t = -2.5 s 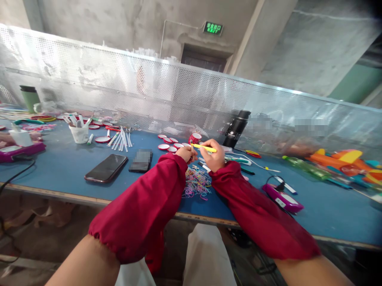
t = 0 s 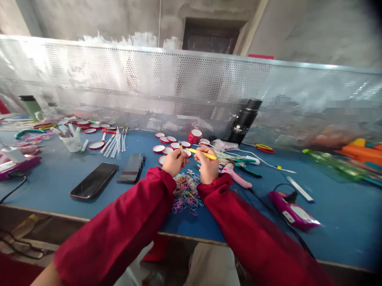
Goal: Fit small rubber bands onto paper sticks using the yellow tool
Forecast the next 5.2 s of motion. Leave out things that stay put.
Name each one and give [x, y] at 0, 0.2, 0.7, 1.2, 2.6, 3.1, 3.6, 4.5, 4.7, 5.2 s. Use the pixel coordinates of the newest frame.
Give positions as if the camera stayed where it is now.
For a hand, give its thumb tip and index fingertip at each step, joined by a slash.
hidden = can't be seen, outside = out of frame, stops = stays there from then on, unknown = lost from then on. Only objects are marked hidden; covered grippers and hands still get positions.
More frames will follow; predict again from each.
small paper stick: [181, 149] [181, 152] [186, 152] stops
left hand: [185, 154]/[187, 157] [185, 155]/[187, 159] [190, 156]/[193, 160] [191, 159]/[194, 163] stops

